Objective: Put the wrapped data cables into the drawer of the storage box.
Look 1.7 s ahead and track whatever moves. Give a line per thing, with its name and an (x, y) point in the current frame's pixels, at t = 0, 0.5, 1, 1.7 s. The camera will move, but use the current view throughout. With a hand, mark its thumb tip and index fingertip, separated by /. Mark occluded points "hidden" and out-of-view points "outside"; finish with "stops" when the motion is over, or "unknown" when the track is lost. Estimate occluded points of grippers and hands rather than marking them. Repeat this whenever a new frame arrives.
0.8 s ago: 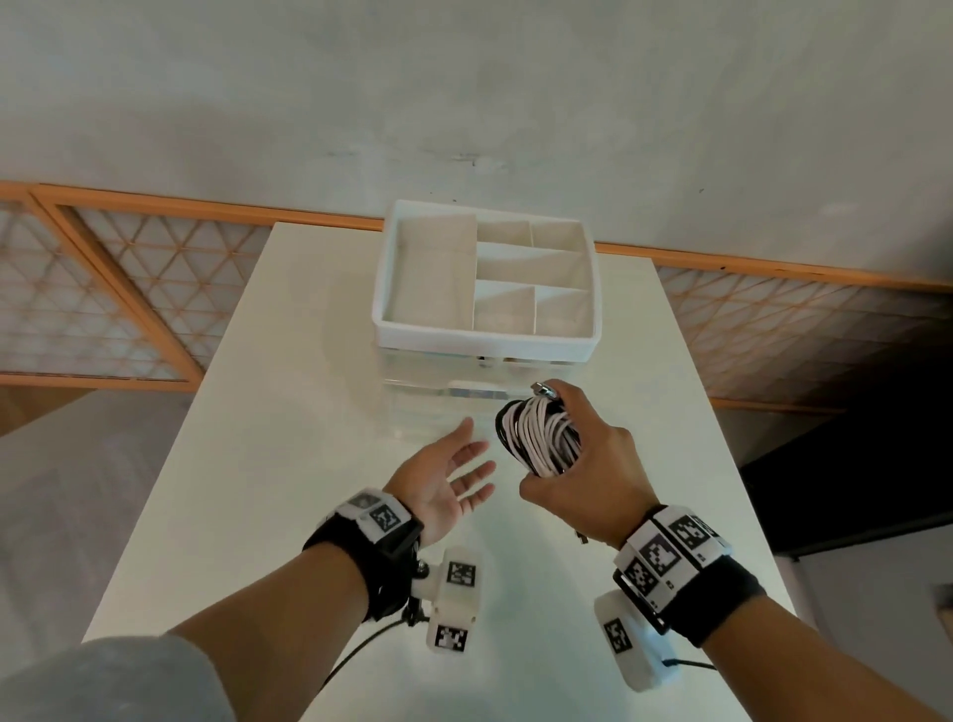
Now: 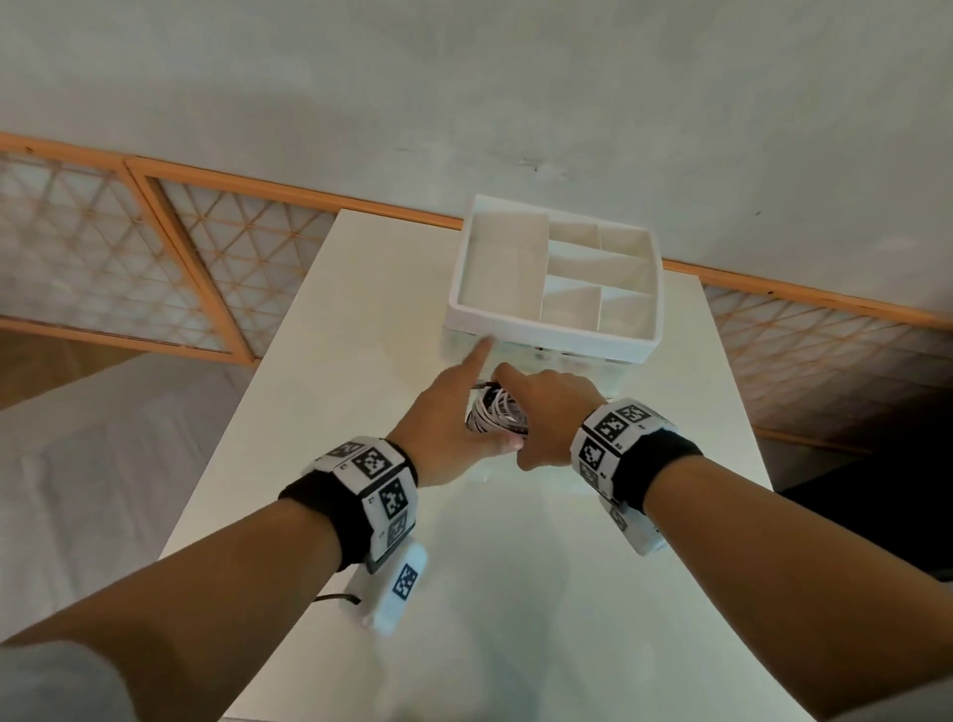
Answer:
coiled bundle of black and white data cables: (497, 412) (520, 419) (536, 421) (544, 418)
left hand: (521, 439)/(485, 339) (518, 430)/(510, 409) (511, 437)/(513, 374) (529, 440)/(512, 391)
right hand: (522, 459)/(503, 382) (497, 459)/(512, 389) (514, 453)/(542, 393) (544, 483)/(545, 452)

